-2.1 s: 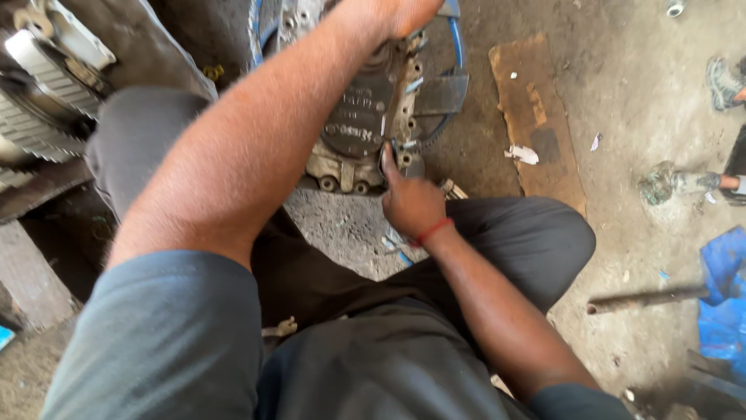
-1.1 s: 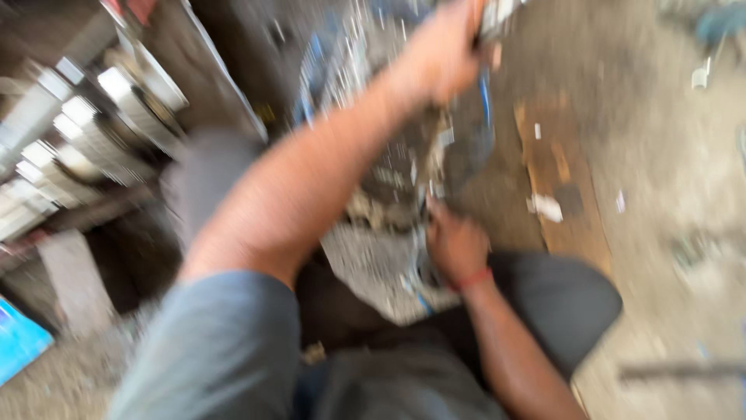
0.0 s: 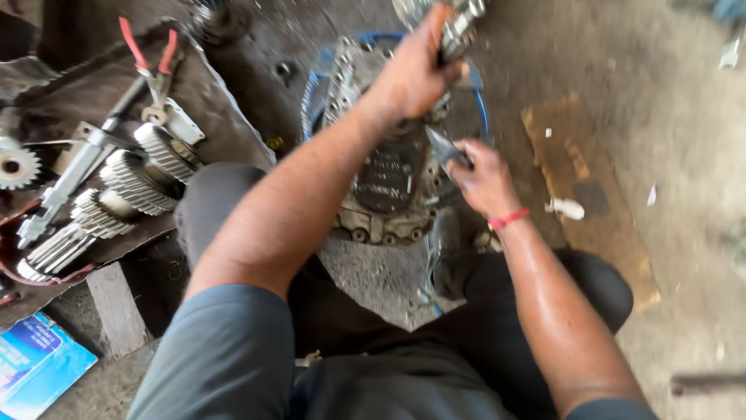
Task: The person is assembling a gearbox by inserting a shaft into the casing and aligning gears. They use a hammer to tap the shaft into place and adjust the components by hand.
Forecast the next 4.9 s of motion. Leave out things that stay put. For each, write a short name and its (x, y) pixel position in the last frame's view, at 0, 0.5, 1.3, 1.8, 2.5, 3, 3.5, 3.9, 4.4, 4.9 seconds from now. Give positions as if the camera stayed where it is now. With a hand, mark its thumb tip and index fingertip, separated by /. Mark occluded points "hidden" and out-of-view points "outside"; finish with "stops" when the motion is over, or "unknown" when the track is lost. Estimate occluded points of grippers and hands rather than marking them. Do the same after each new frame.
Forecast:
grey sealant tube: (448, 150) (426, 143) (436, 155) (443, 163) (429, 161) (431, 142) (430, 136) (435, 133) (425, 157) (439, 136)
left hand: (464, 70)/(459, 18) (466, 48)/outside (462, 47)/(453, 2) (465, 73)/(459, 16) (455, 59)/(444, 10) outside (522, 18)/outside (458, 35)/(435, 1) (452, 33)/outside outside
right hand: (448, 166)/(449, 154) (438, 158)/(440, 147) (438, 171)/(424, 141) (448, 183)/(421, 165) (437, 178)/(417, 167) (438, 167)/(421, 151) (434, 153)/(414, 145) (429, 155)/(413, 140) (438, 156)/(414, 150) (440, 155)/(420, 148)

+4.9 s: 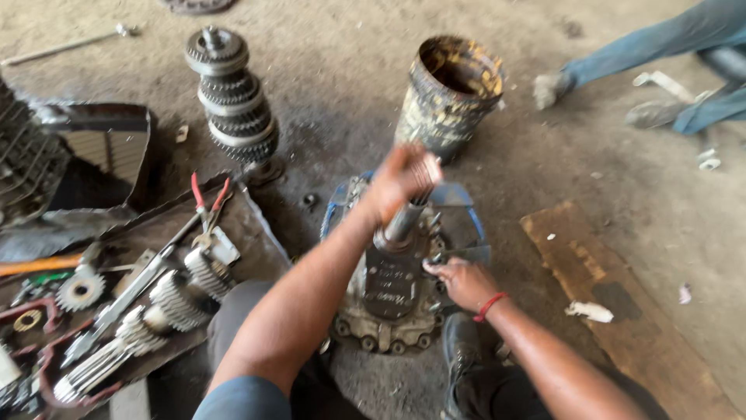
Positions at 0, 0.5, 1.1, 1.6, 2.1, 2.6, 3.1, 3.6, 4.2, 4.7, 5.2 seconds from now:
grey sealant tube: (438, 262) (434, 273) (436, 262) (431, 271) (439, 272) (434, 259) (429, 246) (427, 241) (441, 247) hidden hidden
left hand: (429, 168)/(420, 142) (441, 189)/(433, 158) (252, 95)/(282, 103) (293, 113)/(314, 115) (299, 115)/(294, 99) (315, 129)/(329, 114) (415, 195)/(409, 178) (421, 193)/(412, 169) (436, 193)/(426, 167) (441, 208)/(428, 188) (403, 215)/(407, 166)
right hand: (441, 278)/(423, 272) (442, 281)/(424, 280) (440, 278)/(425, 273) (436, 283)/(422, 279) (443, 295)/(432, 279) (458, 260)/(452, 258) (439, 253)/(432, 250) (435, 258)/(417, 250) (450, 255)/(431, 248) (411, 260)/(395, 246) (429, 243)/(417, 234)

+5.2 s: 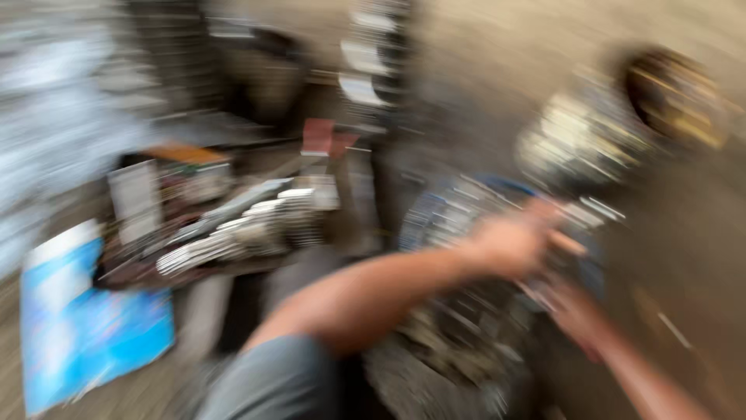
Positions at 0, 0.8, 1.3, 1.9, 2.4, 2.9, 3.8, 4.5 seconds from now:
grey sealant tube: hidden (545, 265) (543, 266) (535, 276) (566, 289) (572, 303) (553, 278) (524, 289)
left hand: (531, 256)/(560, 206) (573, 228)/(566, 199) (572, 228)/(568, 191) (576, 232)/(571, 196) (577, 228)/(573, 192) (555, 248)/(556, 201) (530, 287)/(535, 278) (520, 283)/(530, 275)
right hand: (538, 292)/(526, 276) (544, 284)/(527, 275) (554, 286)/(528, 275) (544, 287)/(523, 279) (574, 305)/(558, 293) (558, 305)/(568, 287) (556, 294)/(563, 275) (524, 313)/(528, 309)

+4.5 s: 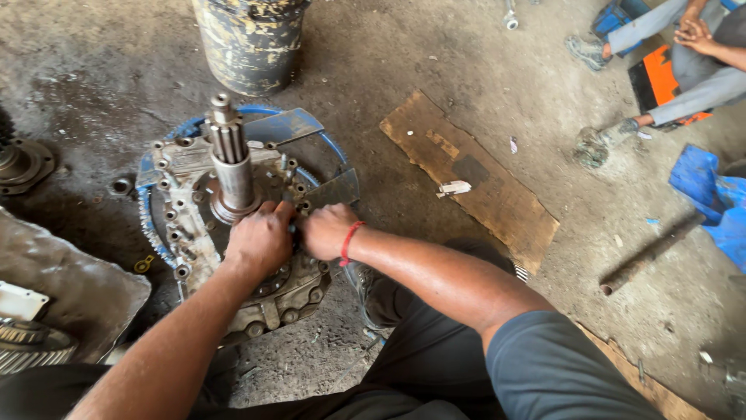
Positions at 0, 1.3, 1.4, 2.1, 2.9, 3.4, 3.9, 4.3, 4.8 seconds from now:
grey sealant tube: (295, 226) (282, 235) (284, 236) (289, 261) (298, 234) (301, 227) (297, 213) (293, 243) (310, 301)
left hand: (283, 228)/(286, 213) (293, 241)/(275, 238) (294, 243)/(275, 241) (300, 278)/(278, 281) (296, 250)/(284, 250) (296, 228)/(282, 237) (296, 215)/(288, 214) (290, 253)/(284, 254) (312, 326)/(294, 326)
right hand: (314, 241)/(316, 234) (296, 234)/(296, 231) (297, 235)/(296, 231) (303, 269)/(305, 253) (318, 223)/(317, 223) (322, 231)/(306, 216) (314, 221)/(314, 222) (310, 239)/(311, 236) (331, 308)/(329, 298)

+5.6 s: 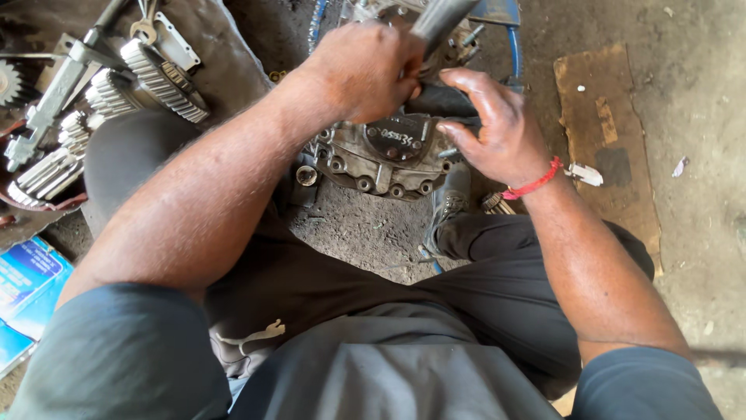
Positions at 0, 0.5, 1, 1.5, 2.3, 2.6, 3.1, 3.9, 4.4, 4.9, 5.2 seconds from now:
grey sealant tube: (443, 100) (430, 103) hidden hidden hidden hidden hidden (493, 79) (490, 24) (494, 9) (433, 1)
left hand: (416, 86)/(404, 75) (404, 40)/(410, 33) unknown
right hand: (435, 129)/(444, 74) (431, 120)/(420, 96) (400, 201)/(369, 159) (404, 182)/(374, 135) (386, 169)/(350, 135) (384, 168)/(347, 134) (389, 176)/(362, 147) (516, 92)/(519, 81) (498, 34)/(498, 35) (475, 9)/(467, 1) (458, 38)/(455, 13)

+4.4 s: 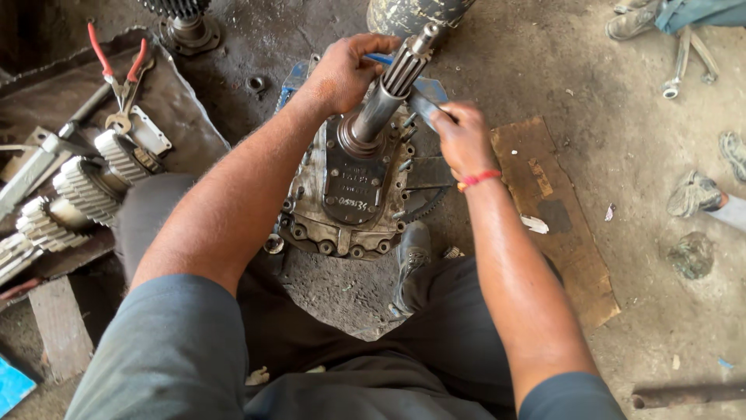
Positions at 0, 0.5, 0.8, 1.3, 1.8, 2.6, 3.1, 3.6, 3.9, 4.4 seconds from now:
grey sealant tube: (425, 108) (426, 98) (381, 95) (379, 92) (420, 55) (418, 52) (424, 60) (400, 69) (407, 69) (379, 78)
left hand: (380, 69)/(394, 43) (379, 90)/(376, 81) (370, 84)/(363, 78) (371, 84)/(357, 78) (373, 116)/(358, 80) (357, 118)/(354, 100) (353, 126)/(355, 107) (350, 61)/(359, 29) (354, 60)/(358, 47) (331, 77)/(327, 75)
right hand: (433, 115)/(433, 116) (412, 99)/(406, 94) (403, 120)/(398, 103) (406, 115)/(415, 122) (423, 70)/(424, 82) (421, 73)/(430, 93) (429, 79)/(433, 78) (394, 90)/(396, 85) (393, 84)/(403, 66) (378, 92)/(384, 85)

